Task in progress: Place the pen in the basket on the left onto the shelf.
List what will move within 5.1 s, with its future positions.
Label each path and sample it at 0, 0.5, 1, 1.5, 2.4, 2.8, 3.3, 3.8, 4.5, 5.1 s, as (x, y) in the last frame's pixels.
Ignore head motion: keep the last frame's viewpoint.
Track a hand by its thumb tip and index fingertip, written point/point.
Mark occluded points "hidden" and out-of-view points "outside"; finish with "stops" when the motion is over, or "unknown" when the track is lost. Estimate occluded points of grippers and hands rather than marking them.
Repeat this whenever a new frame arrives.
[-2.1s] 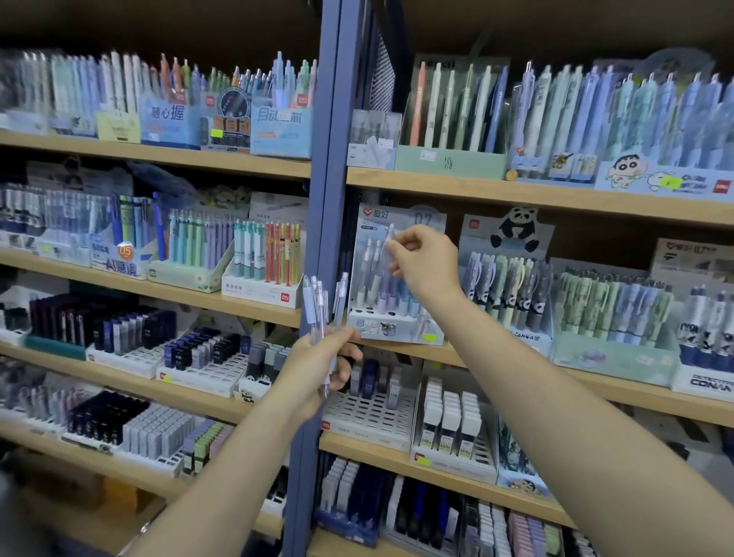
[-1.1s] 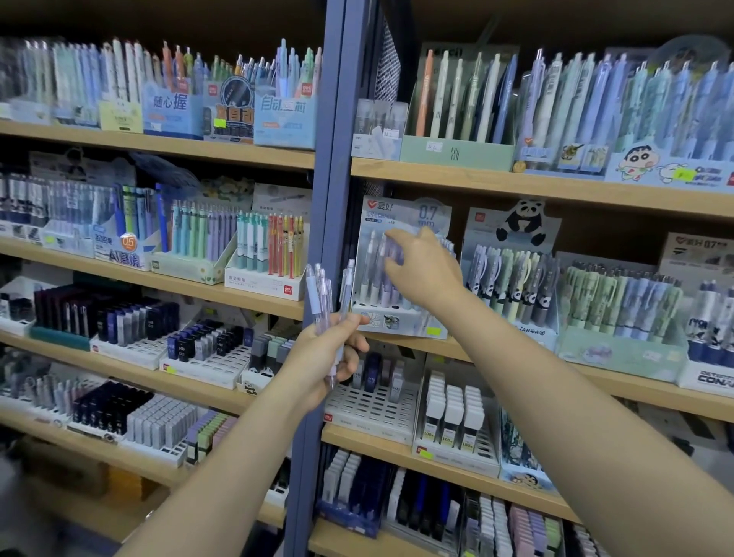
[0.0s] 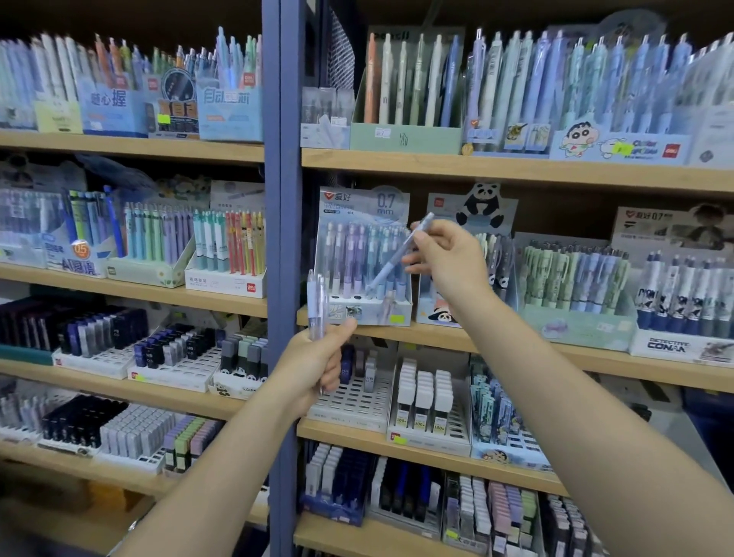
light blue pen: (399, 254) (413, 256) (401, 258) (403, 268) hidden hidden hidden hidden hidden hidden
lilac pen: hidden (351, 321) (355, 320) (356, 317) (363, 301) (376, 262) (368, 257) (360, 268) hidden hidden
white translucent pen: hidden (342, 304) (347, 304) (345, 301) (331, 297) (333, 309) (332, 305) (325, 300) (318, 314) (345, 256)
light blue pen: (312, 312) (331, 307) (334, 308) (334, 309) (309, 312) (307, 314) (296, 314) (288, 310) (245, 316) (277, 309)
left hand: (353, 320)/(352, 337) (371, 315)/(376, 324) (361, 314)/(374, 325) (362, 310)/(377, 316) (356, 320)/(356, 315) (334, 325)/(348, 327) (335, 322)/(346, 317) (327, 316)/(339, 309) (300, 318)/(304, 316) (305, 312)/(310, 322)
right hand: (421, 235)/(413, 229) (431, 233)/(426, 227) (409, 229)/(407, 226) (404, 238)/(401, 224) (379, 263)/(375, 276) (396, 233)/(386, 240) (377, 223)/(372, 231) (365, 237)/(363, 221) (348, 307)/(354, 308) (368, 229)/(359, 227)

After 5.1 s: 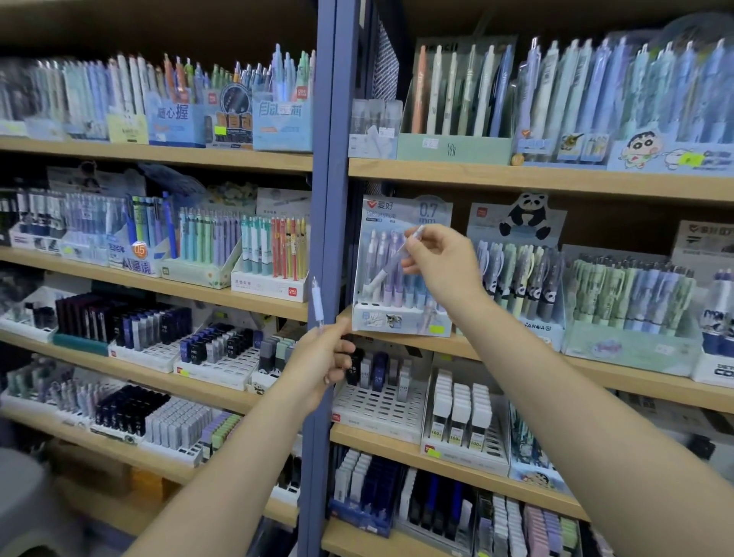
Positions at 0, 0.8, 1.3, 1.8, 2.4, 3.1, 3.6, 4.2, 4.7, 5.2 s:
white translucent pen: (390, 265) (370, 268) hidden hidden hidden hidden hidden hidden hidden hidden
light blue pen: (320, 315) (337, 306) (364, 306) (384, 322) (399, 312) (400, 257) (392, 266) hidden hidden hidden
left hand: (347, 319)/(351, 330) (341, 310)/(353, 308) (364, 309)/(378, 307) (358, 313)/(364, 313) (392, 320)/(393, 308) (363, 304)/(350, 307) (359, 304)/(354, 313) (377, 342)/(364, 312) (395, 336)/(373, 297) (450, 501)/(435, 462)
right hand: (413, 240)/(405, 238) (376, 246)/(372, 226) (369, 271)/(373, 278) (415, 333)/(421, 333) (399, 305)/(399, 313) (415, 234)/(417, 233) (390, 248)/(393, 229) (429, 304)/(445, 300) (426, 306)/(452, 334) (510, 497)/(518, 513)

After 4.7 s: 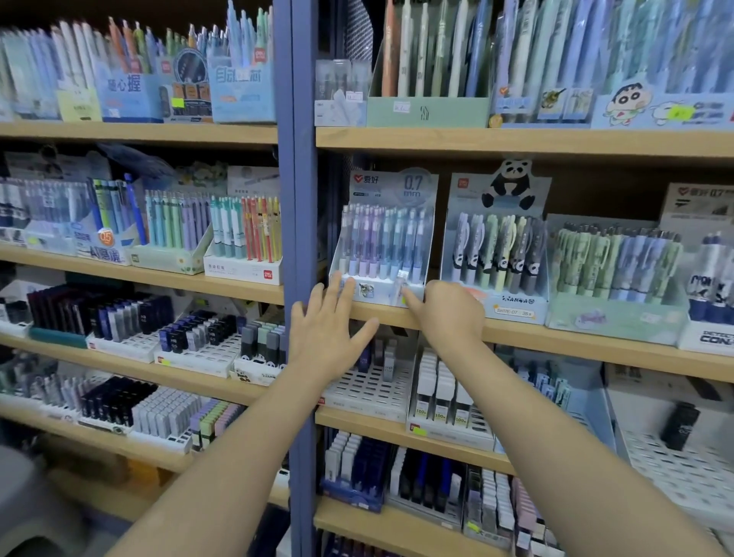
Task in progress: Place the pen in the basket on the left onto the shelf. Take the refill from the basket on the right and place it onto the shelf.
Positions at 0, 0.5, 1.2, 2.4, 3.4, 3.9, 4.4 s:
left hand: (373, 315)/(350, 275) (433, 477)/(418, 439) outside outside outside outside outside
right hand: (405, 282)/(432, 310) (493, 470)/(501, 485) outside outside outside outside outside

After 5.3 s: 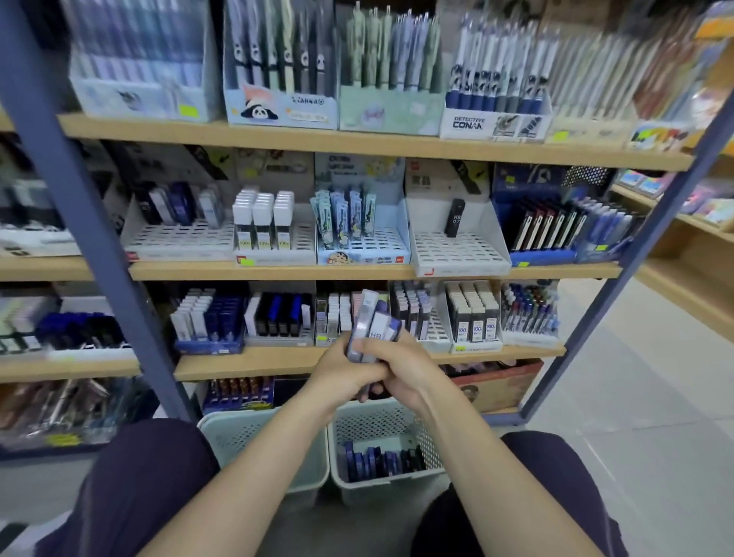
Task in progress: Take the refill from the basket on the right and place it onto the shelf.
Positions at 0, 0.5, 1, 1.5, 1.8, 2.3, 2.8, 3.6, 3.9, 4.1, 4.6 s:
bunch of lead refill cases: (372, 330) (390, 320) (422, 277) (434, 268) (438, 276) (424, 284) (400, 257) (408, 253) (406, 252) (398, 254) (393, 251)
clear grey lead refill case: hidden hidden hidden hidden hidden hidden (422, 259) (435, 244) (434, 248) (427, 252) (431, 247)
left hand: (385, 373)/(388, 352) (399, 364)/(400, 353) (424, 319)/(429, 320) (448, 292)/(445, 297) (454, 295)/(454, 293) (444, 301)/(441, 302) (420, 264)/(420, 266) (427, 262)/(427, 256) (426, 263)/(425, 256) (419, 258)/(420, 253) (414, 258)/(410, 251)
right hand: (349, 346)/(354, 336) (366, 330)/(366, 327) (398, 280)/(391, 291) (424, 259)/(433, 224) (427, 265)/(434, 242) (418, 250)/(419, 254) (428, 257)/(425, 249) (425, 248)/(427, 253) (424, 249)/(427, 259) (428, 255)/(419, 248) (427, 239)/(428, 242)

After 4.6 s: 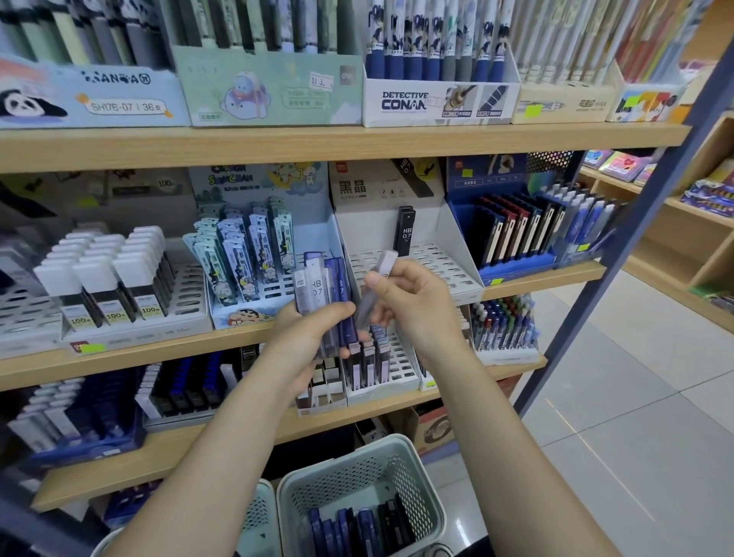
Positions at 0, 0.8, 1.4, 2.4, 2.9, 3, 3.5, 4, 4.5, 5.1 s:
bunch of lead refill cases: (322, 299) (317, 284) (323, 283) (316, 278) (311, 282) (311, 281) (317, 276) (316, 276) (312, 273) (324, 272)
clear grey lead refill case: (375, 287) (368, 229) (356, 232) stops
blue lead refill case: hidden hidden hidden (358, 261) (376, 228) (377, 229) (370, 231) (368, 228) (367, 231) (365, 224)
left hand: (354, 305)/(347, 294) (349, 293)/(343, 289) (355, 291)/(350, 289) (352, 285)/(345, 283) (344, 293)/(337, 291) (344, 293)/(338, 292) (350, 289)/(342, 288) (350, 288)/(344, 286) (346, 286)/(340, 283) (360, 282)/(357, 281)
right hand: (368, 277)/(370, 280) (372, 227)/(362, 229) (363, 226)/(356, 242) (362, 246)/(366, 252) (389, 212)/(382, 214) (388, 215)/(382, 215) (378, 214)/(371, 217) (374, 209)/(373, 204) (366, 227)/(369, 206) (361, 243)/(359, 251)

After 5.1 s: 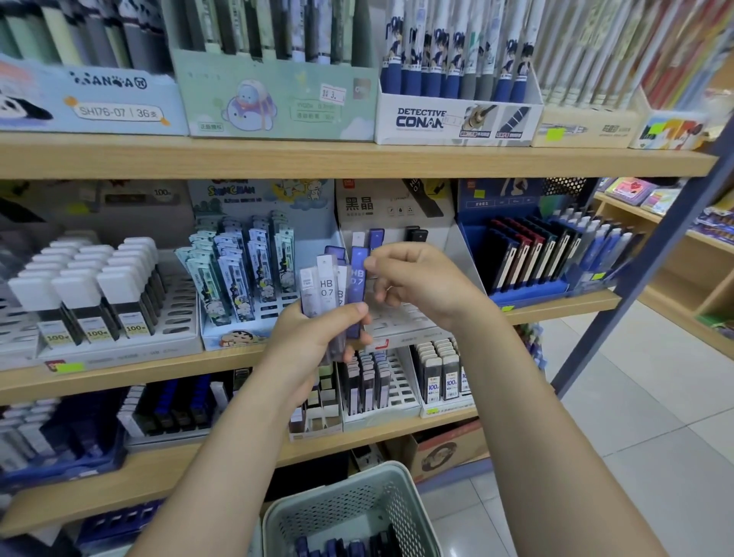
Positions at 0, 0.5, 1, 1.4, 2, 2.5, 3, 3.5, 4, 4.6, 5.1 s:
bunch of lead refill cases: (326, 294) (318, 298) (322, 300) (326, 300) (331, 298) (323, 292) (318, 287) (316, 289) (310, 287) (326, 286) (314, 297)
blue lead refill case: (357, 289) (375, 260) (388, 255) (381, 254) (371, 258) stops
clear white lead refill case: hidden hidden hidden hidden hidden (377, 278) (376, 253) (363, 255) stops
clear white lead refill case: hidden hidden hidden hidden hidden hidden (330, 289) (328, 291) (323, 289) (343, 288) (389, 269)
left hand: (364, 306)/(360, 305) (358, 310)/(349, 314) (362, 305)/(351, 311) (366, 305)/(353, 308) (370, 302)/(357, 306) (363, 306)/(355, 309) (351, 296)/(347, 302) (347, 301)/(343, 307) (343, 299)/(336, 304) (350, 300)/(349, 307) (339, 298)/(340, 306)
right hand: (366, 264)/(364, 273) (392, 231)/(383, 234) (400, 237)/(396, 238) (389, 234)/(382, 235) (397, 233)/(388, 228) (385, 263)/(385, 272) (392, 238)/(383, 237) (370, 240)/(363, 236) (360, 230)/(358, 232) (371, 231)/(366, 236) (409, 234)/(400, 242)

